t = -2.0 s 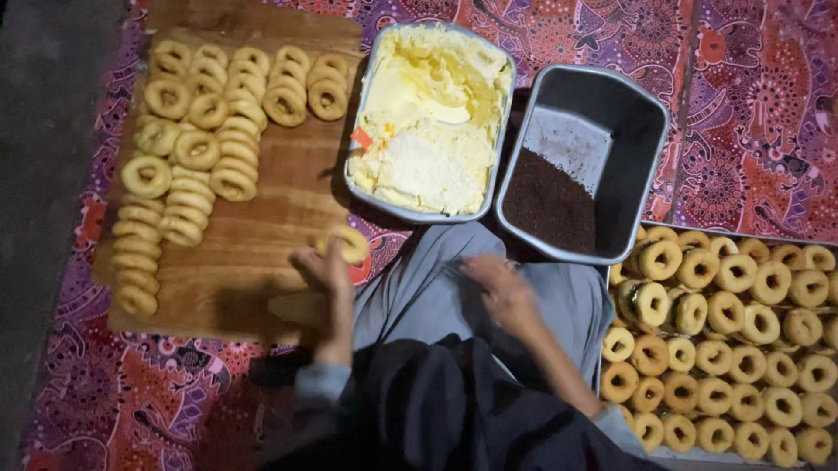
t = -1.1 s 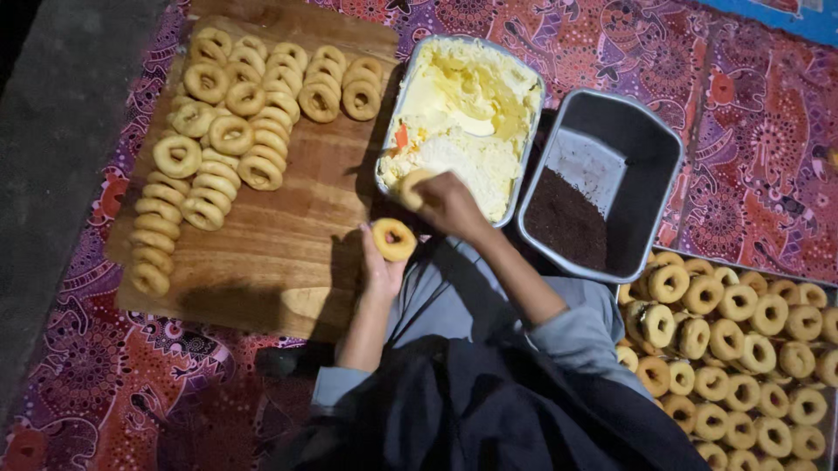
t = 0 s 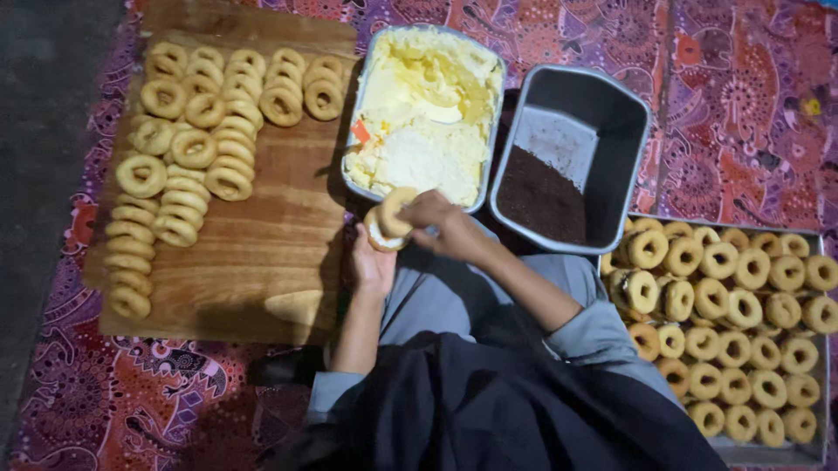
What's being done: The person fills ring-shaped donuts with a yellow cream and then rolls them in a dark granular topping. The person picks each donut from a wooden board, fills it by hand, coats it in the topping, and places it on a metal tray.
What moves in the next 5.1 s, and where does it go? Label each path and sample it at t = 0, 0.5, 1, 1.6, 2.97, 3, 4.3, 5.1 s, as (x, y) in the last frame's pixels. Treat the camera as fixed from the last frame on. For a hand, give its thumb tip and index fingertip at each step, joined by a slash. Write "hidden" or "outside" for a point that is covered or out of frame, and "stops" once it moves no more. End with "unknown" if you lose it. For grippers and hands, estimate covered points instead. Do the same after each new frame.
golden ring donut: (397, 212) (550, 175) (595, 187) (622, 231) (624, 332) stops
golden ring donut: (384, 232) (470, 204) (532, 173) (607, 241) hidden hidden hidden hidden
golden ring donut: (228, 183) (228, 183) (228, 183) (228, 183) (413, 256) (422, 251) (422, 181) (397, 213)
golden ring donut: (230, 167) (230, 167) (230, 167) (230, 167) (398, 271) (402, 273) (385, 234) (391, 233)
left hand: (357, 225)/(380, 210) (452, 197)/(468, 190) (527, 173)/(527, 176) (548, 188)/(543, 170) (410, 276)/(387, 265) (406, 272)/(387, 264) (359, 235)/(379, 220) (371, 232)/(390, 216)
right hand: (416, 233)/(402, 213) (535, 186)/(542, 178) (597, 195)/(594, 178) (626, 238)/(622, 228) (421, 248)/(418, 243) (424, 245)/(425, 238) (412, 206)/(407, 192) (424, 222)/(420, 209)

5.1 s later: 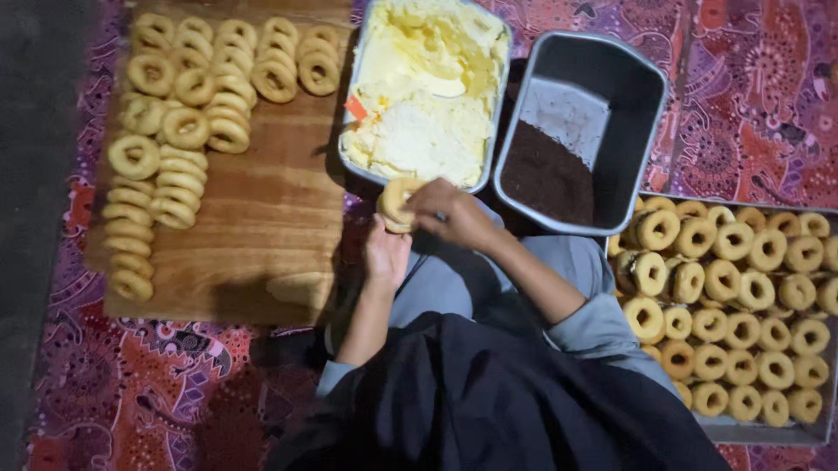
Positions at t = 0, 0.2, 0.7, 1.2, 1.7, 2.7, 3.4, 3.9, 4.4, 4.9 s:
golden ring donut: (401, 199) (533, 157) (588, 176) (586, 163) (700, 316) hidden (663, 323) stops
golden ring donut: (395, 218) (464, 204) (547, 158) (583, 173) (701, 317) hidden hidden hidden hidden hidden
golden ring donut: (185, 128) (185, 128) (185, 128) (185, 128) (185, 128) (170, 95) (403, 203) (351, 171) (338, 191) (404, 167)
golden ring donut: (194, 86) (194, 86) (194, 86) (194, 86) (194, 86) hidden (365, 224) (347, 215) (343, 210) (373, 203)
left hand: (376, 218)/(395, 201) (438, 202)/(453, 194) (525, 172)/(523, 170) (547, 161)/(561, 161) (488, 191)/(494, 187) (173, 102)/(144, 105) (372, 224)/(365, 209) (324, 204)/(351, 196) (324, 204)/(348, 188) (351, 204)/(374, 186)
right hand: (429, 208)/(425, 194) (529, 170)/(534, 162) (596, 186)/(589, 169) (594, 173)/(607, 159) (696, 320)/(697, 318) (711, 305)/(738, 303) (412, 207)/(410, 199) (368, 194)/(365, 180) (369, 196)/(363, 185) (406, 197)/(403, 185)

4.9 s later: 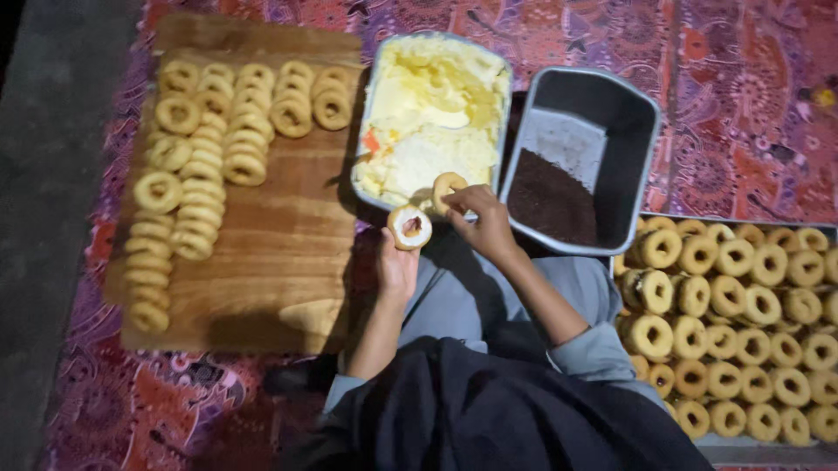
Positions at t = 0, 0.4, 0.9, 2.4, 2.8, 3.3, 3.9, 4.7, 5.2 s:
golden ring donut: (449, 192) (573, 206) (615, 176) hidden hidden (717, 346) stops
golden ring donut: (410, 226) (560, 187) (582, 184) hidden hidden hidden hidden hidden hidden
golden ring donut: (149, 317) (149, 317) (149, 317) (149, 322) (209, 308) (382, 273) (385, 197) (412, 221) (491, 214)
golden ring donut: (149, 297) (149, 297) (149, 297) (149, 297) (206, 311) (389, 285) (383, 243) (386, 242) (439, 232)
left hand: (386, 227)/(407, 210) (533, 202)/(530, 199) (540, 186)/(552, 185) (175, 301)/(143, 310) (208, 302)/(186, 307) (369, 269)/(377, 268) (353, 232)/(384, 223) (360, 235)/(384, 220) (417, 225)/(439, 212)
right hand: (444, 221)/(442, 209) (566, 208)/(570, 202) (601, 201)/(610, 185) (737, 296)/(752, 299) (583, 243)/(587, 231) (400, 278)/(402, 252) (402, 221)/(396, 206) (415, 252)/(406, 236) (473, 247)/(469, 228)

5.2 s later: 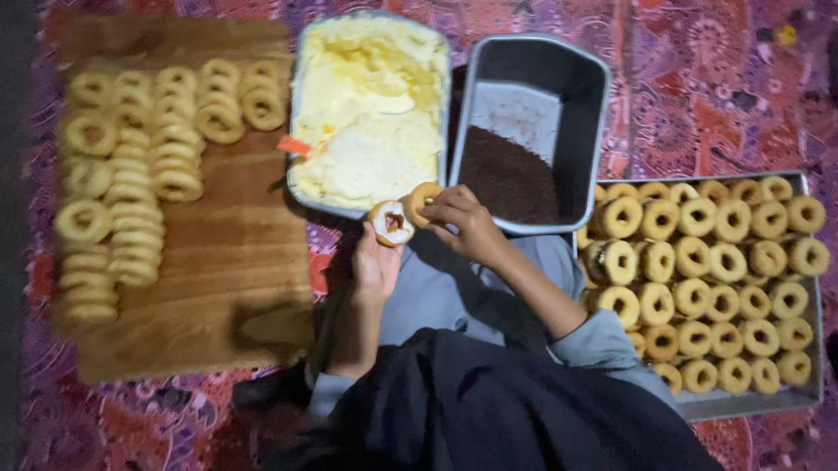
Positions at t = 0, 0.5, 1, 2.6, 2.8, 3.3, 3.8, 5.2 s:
golden ring donut: (424, 204) (529, 167) (530, 153) hidden hidden (707, 298) stops
golden ring donut: (392, 222) (503, 158) (503, 172) hidden hidden hidden hidden hidden
golden ring donut: (134, 272) (134, 272) (134, 272) (133, 289) (241, 275) (312, 266) (303, 210) (526, 160)
golden ring donut: (135, 256) (135, 256) (135, 256) hidden (232, 287) (319, 274) (322, 243) (488, 159)
left hand: (367, 219)/(390, 201) (499, 177)/(495, 163) (497, 161)/(511, 155) (152, 269)/(120, 287) (263, 277)/(236, 291) (308, 259)/(320, 248) (304, 244)/(327, 227) (484, 177)/(474, 175)
right hand: (425, 235)/(417, 217) (537, 173)/(538, 162) (546, 167)/(561, 146) (650, 229)/(680, 225) (417, 248)/(415, 232) (344, 265)/(346, 244) (344, 224)/(337, 205) (525, 174)/(523, 165)

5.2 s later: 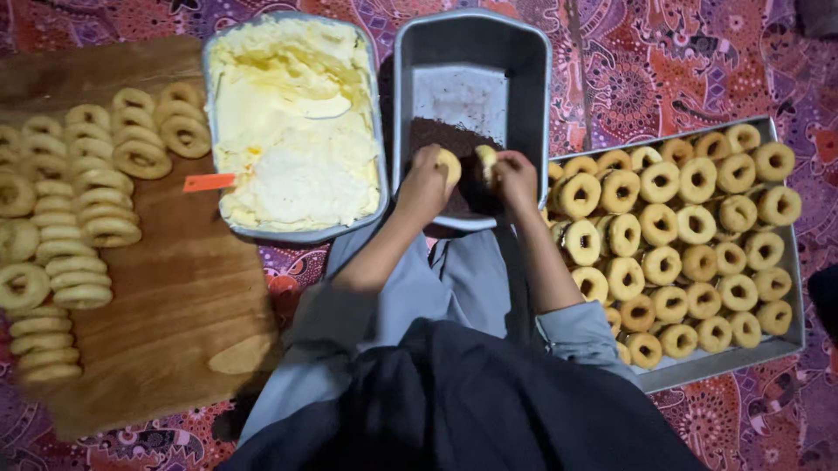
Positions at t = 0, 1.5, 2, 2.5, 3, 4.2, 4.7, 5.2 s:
golden ring donut: (486, 162) (722, 271) (719, 267) stops
golden ring donut: (82, 296) (82, 296) (64, 319) (259, 315) (195, 325) (196, 316) (232, 245) (444, 191)
golden ring donut: (80, 280) (80, 280) (66, 300) (158, 306) (260, 313) (244, 291) (262, 285) (412, 199)
left hand: (448, 183)/(439, 182) (256, 282)/(249, 275) (116, 277)/(68, 291) (285, 306)/(276, 285) (265, 283)/(282, 263) (257, 286)/(275, 262) (263, 285)/(282, 259) (418, 201)/(414, 201)
right hand: (492, 171)/(490, 162) (741, 254)/(731, 256) unknown

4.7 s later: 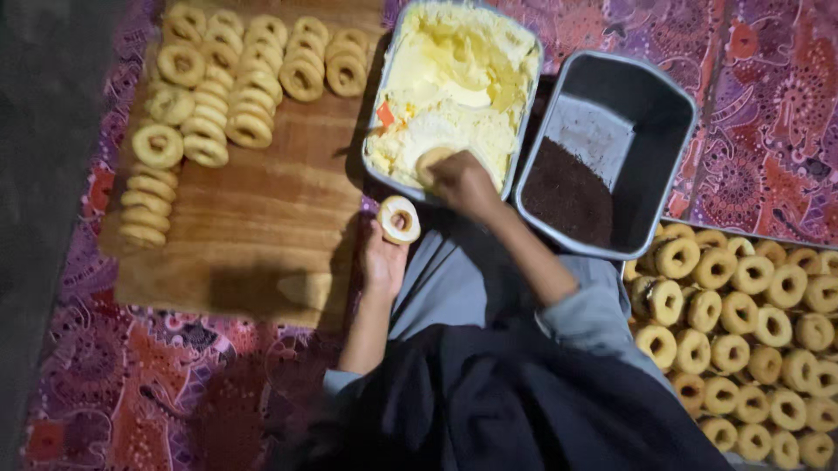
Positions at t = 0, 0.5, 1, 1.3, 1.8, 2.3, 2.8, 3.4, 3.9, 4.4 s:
golden ring donut: (436, 166) (581, 198) (662, 161) (666, 180) outside (835, 361) hidden hidden (804, 377) (804, 377)
golden ring donut: (398, 218) (561, 192) (573, 178) (624, 191) (832, 357) hidden hidden hidden hidden hidden
golden ring donut: (247, 131) (247, 131) (247, 131) (247, 131) (247, 131) (247, 131) (227, 116) (419, 251) (379, 223) (387, 171)
golden ring donut: (251, 115) (251, 115) (251, 115) (251, 115) (251, 115) (251, 115) (232, 100) (427, 264) (375, 248) (379, 212)
left hand: (370, 222)/(391, 207) (540, 200)/(532, 199) (529, 180)/(539, 176) (573, 181)/(588, 178) (489, 199)/(491, 186) (343, 219)/(343, 213) (250, 121)/(203, 102) (409, 244)/(413, 218) (361, 229)/(381, 218) (357, 203)/(379, 195)
right hand: (426, 189)/(425, 173) (568, 204)/(571, 195) (597, 197)/(605, 174) (629, 187)/(628, 174) outside (823, 352)/(818, 347) (784, 327)/(818, 328) (454, 231)/(446, 216) (399, 244)/(394, 223) (403, 200)/(400, 187)

